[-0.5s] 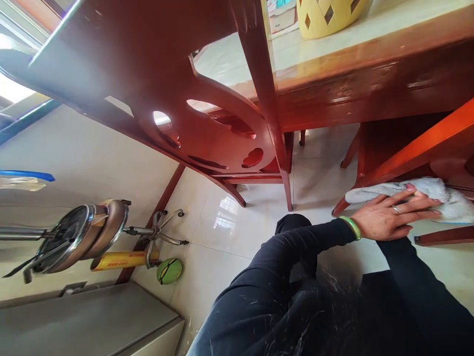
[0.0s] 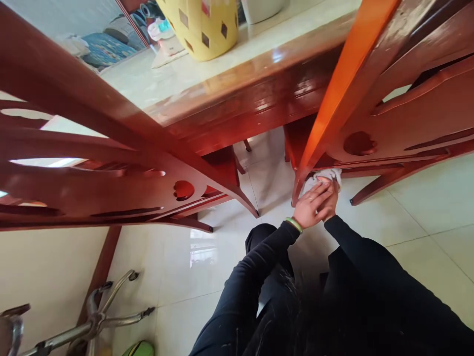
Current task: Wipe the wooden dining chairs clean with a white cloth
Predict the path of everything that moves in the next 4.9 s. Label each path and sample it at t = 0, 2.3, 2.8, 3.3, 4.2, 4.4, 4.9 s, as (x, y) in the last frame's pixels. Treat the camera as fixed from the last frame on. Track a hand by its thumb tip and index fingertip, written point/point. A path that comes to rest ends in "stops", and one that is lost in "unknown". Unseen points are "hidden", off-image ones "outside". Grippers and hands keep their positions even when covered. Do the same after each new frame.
white cloth: (326, 178) (301, 187) (300, 194) (322, 187) (324, 194) (319, 194) (320, 195)
left hand: (330, 207)/(331, 192) (298, 187)/(296, 179) unknown
right hand: (317, 188)/(315, 180) (302, 189)/(307, 185) (301, 194)/(304, 194) (324, 171)/(326, 176) (321, 180)/(323, 179) (320, 180)/(319, 184) (315, 185)/(317, 189)

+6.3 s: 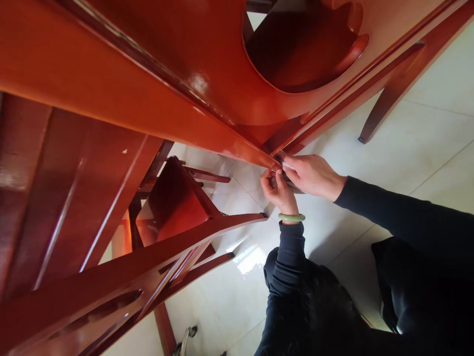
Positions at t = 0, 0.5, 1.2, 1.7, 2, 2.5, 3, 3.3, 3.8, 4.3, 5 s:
white cloth: (290, 176) (292, 179) (298, 177) (303, 176) (303, 179) (304, 183) (298, 177) (294, 181) (307, 186) (295, 185) (285, 178)
left hand: (277, 169)/(272, 171) (276, 167)/(272, 169) (289, 176)/(277, 168) (286, 173)/(269, 170) (276, 168)/(268, 167) (277, 167)/(267, 166) (276, 167)/(267, 165) (275, 168)/(268, 166) (295, 179)/(287, 178) (294, 189)/(282, 186) (271, 169)/(262, 169)
right hand: (287, 166)/(278, 154) (289, 167)/(278, 157) (295, 163)/(283, 155) (300, 155)/(278, 152) unknown

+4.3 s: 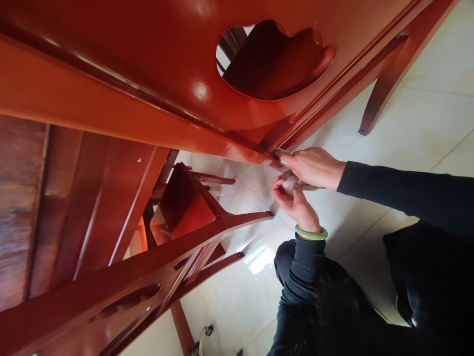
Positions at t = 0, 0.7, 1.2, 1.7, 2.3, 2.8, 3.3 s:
white cloth: (295, 181) (285, 175) (288, 178) (290, 180) (291, 183) (293, 183) (286, 172)
left hand: (294, 185)/(283, 182) (271, 168)/(263, 168) stops
right hand: (293, 167)/(281, 157) (286, 165)/(276, 152) (285, 165)/(274, 153) (284, 168)/(273, 155) (281, 166)/(272, 155) (290, 172)/(280, 162) unknown

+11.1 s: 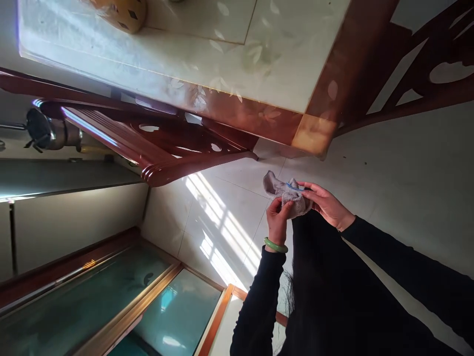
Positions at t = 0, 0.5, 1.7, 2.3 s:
white cloth: (287, 194) (285, 175) (295, 138) (289, 136)
left hand: (293, 201)/(289, 202) (297, 178)/(296, 176) (302, 136)/(299, 135) (299, 136)/(294, 134)
right hand: (301, 189)/(298, 183) (338, 147)/(329, 147) (314, 143)/(304, 140) (309, 141)/(299, 139)

